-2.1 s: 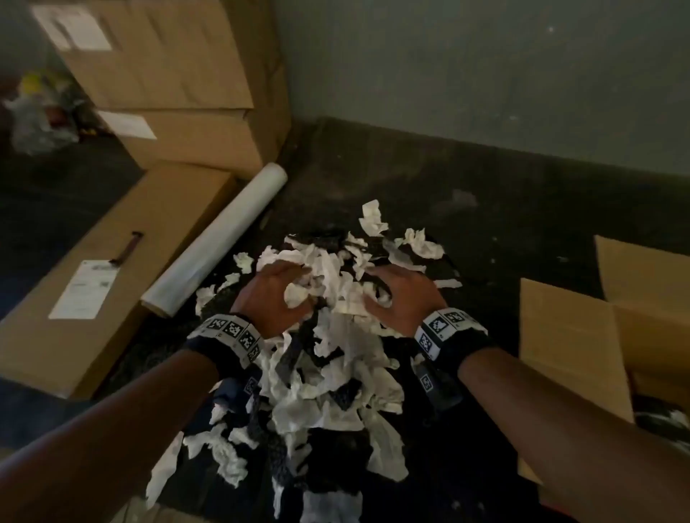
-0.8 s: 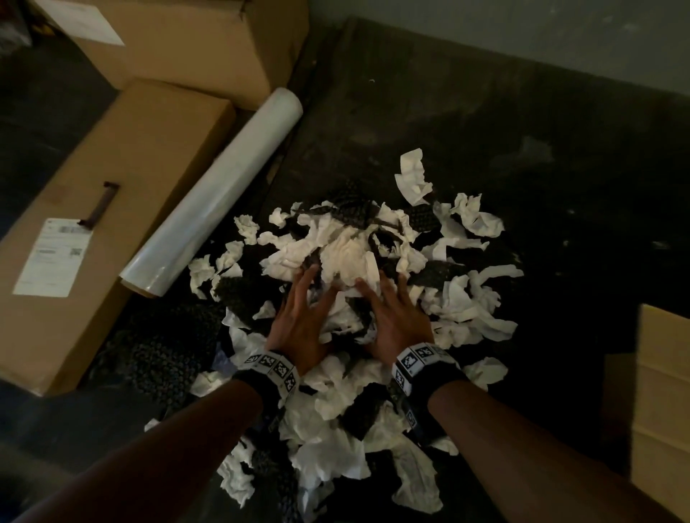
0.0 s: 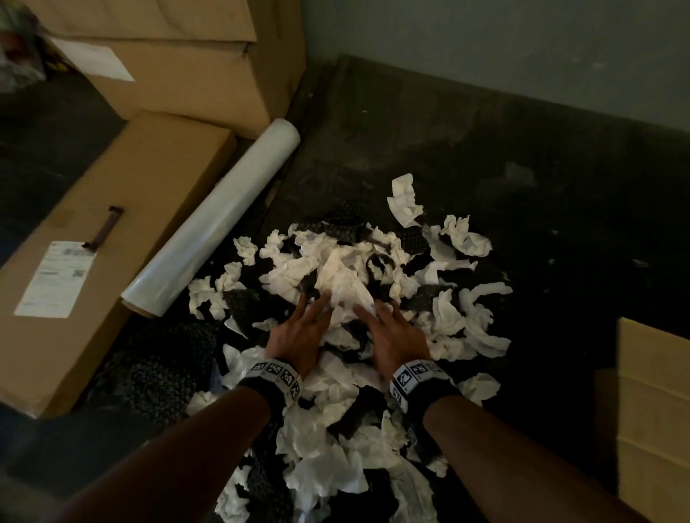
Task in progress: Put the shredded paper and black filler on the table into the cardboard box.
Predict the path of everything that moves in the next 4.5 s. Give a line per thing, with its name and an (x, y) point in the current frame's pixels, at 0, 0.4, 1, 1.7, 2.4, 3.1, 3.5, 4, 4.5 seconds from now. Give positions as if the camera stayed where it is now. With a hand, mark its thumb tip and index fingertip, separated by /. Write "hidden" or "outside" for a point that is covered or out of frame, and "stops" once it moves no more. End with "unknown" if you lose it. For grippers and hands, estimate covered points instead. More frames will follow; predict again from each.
bunch of shredded white paper and black filler: (345, 297) (346, 298) (396, 304) hidden outside outside outside outside outside
left hand: (331, 343)/(334, 299) (329, 346)/(337, 298) (318, 340)/(373, 268) outside outside outside unknown
right hand: (377, 335)/(359, 302) (368, 351)/(358, 304) (414, 345)/(425, 266) outside outside outside unknown

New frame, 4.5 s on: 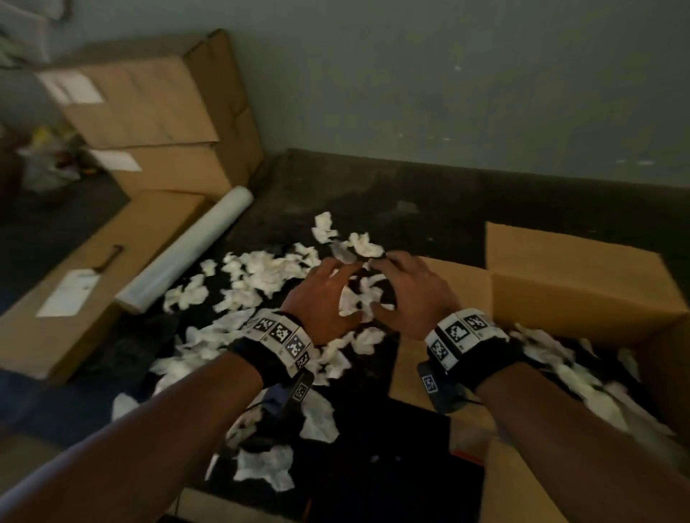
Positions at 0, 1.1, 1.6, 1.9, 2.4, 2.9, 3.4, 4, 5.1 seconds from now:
bunch of shredded white paper and black filler: (259, 283) (259, 283) (259, 283) (259, 283) (250, 287) (279, 257) (282, 275) (300, 281) (266, 306)
left hand: (368, 314)/(358, 265) (181, 325)/(137, 307) (167, 326)/(170, 320) (175, 314)/(179, 308) (230, 307)/(221, 281) (281, 265)/(270, 237) (287, 292)/(287, 267) (282, 253)/(269, 233) (240, 342)/(248, 284)
right hand: (372, 306)/(373, 260) (173, 305)/(183, 265) (177, 304)/(177, 305) (190, 287)/(183, 284) (244, 301)/(251, 285) (295, 249)/(309, 223) (287, 278)/(292, 262) (336, 247)/(356, 229) (276, 331)/(304, 279)

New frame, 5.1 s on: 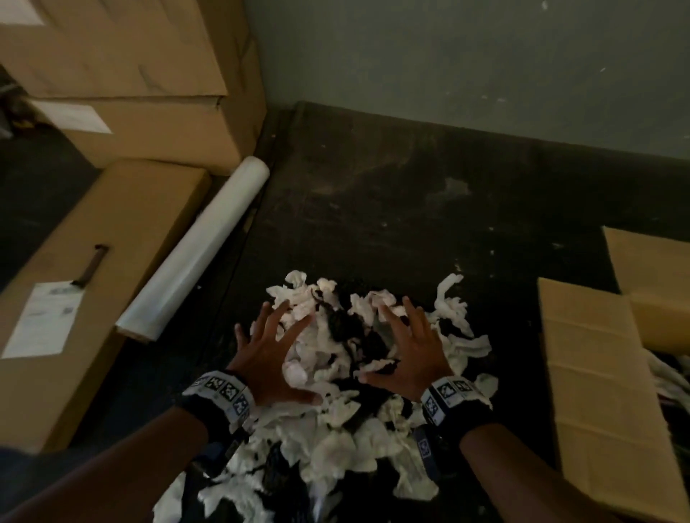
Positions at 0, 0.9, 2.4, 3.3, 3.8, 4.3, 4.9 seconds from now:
bunch of shredded white paper and black filler: (337, 340) (335, 328) (342, 293) outside outside outside (689, 419)
left hand: (321, 399)/(311, 311) (352, 363)/(335, 314) (331, 326)/(341, 275) outside outside outside (676, 455)/(674, 371)
right hand: (362, 377)/(384, 303) (354, 353)/(348, 308) (377, 302)/(357, 270) outside outside outside outside

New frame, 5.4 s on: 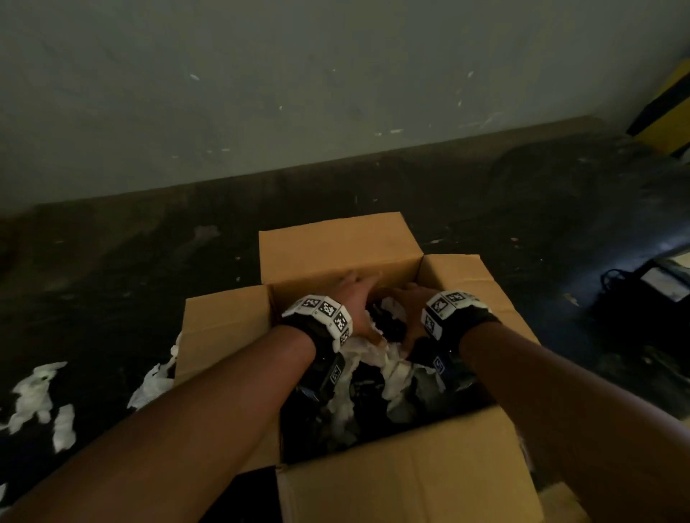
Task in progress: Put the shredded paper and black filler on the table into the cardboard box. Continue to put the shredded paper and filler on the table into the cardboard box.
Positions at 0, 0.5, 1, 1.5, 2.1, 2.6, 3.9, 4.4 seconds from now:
bunch of shredded white paper and black filler: hidden hidden outside outside outside outside (8, 505) (46, 490)
left hand: (383, 343)/(378, 272) (344, 309)/(333, 236) (58, 468)/(16, 388) outside outside outside outside outside/(15, 488)
right hand: (394, 355)/(381, 291) (356, 304)/(357, 240) (94, 446)/(85, 362) outside outside outside outside (79, 485)/(51, 467)

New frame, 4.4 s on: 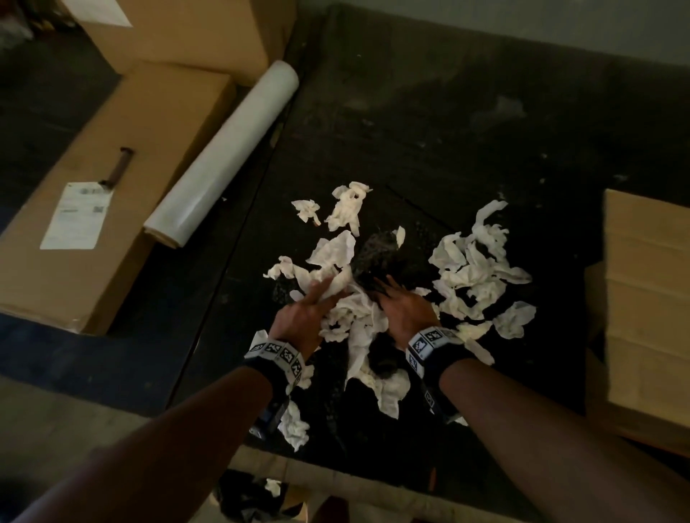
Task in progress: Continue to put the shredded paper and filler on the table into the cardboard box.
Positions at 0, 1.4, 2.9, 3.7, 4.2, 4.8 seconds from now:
bunch of shredded white paper and black filler: (354, 297) (371, 313) (357, 281) (354, 262) (395, 198) outside
left hand: (315, 324)/(349, 284) (315, 441)/(315, 337) (362, 315)/(349, 262) (321, 283)/(342, 254) (342, 217)/(384, 175) outside
right hand: (384, 308)/(364, 281) (413, 405)/(419, 339) (358, 310)/(357, 266) (390, 279)/(367, 245) (468, 233)/(438, 184) outside

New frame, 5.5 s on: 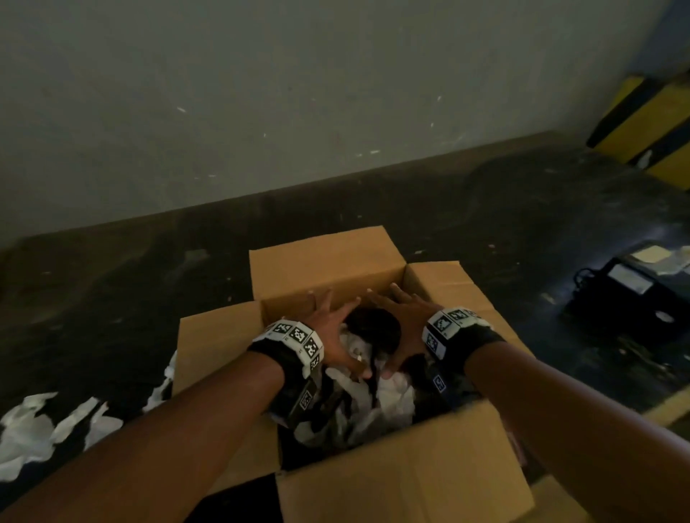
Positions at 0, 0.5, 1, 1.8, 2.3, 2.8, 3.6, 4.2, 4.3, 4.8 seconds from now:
bunch of shredded white paper and black filler: (369, 345) (368, 354) (331, 353) stops
small bunch of white paper scraps and black filler: hidden hidden hidden (48, 452) (48, 452) (64, 436) (84, 398) (86, 398) (88, 398) outside
left hand: (366, 378)/(359, 299) (377, 390)/(371, 311) (253, 372)/(236, 300) outside outside (24, 478)/outside (75, 394)/(67, 361) (86, 388)/(94, 370) (83, 384)/(95, 372) outside
right hand: (385, 377)/(366, 290) (379, 374)/(374, 338) (276, 357)/(269, 306) outside outside (147, 448)/(176, 401) (122, 382)/(165, 344) (101, 437)/(105, 399) (118, 430)/(112, 398) (73, 471)/(35, 431)

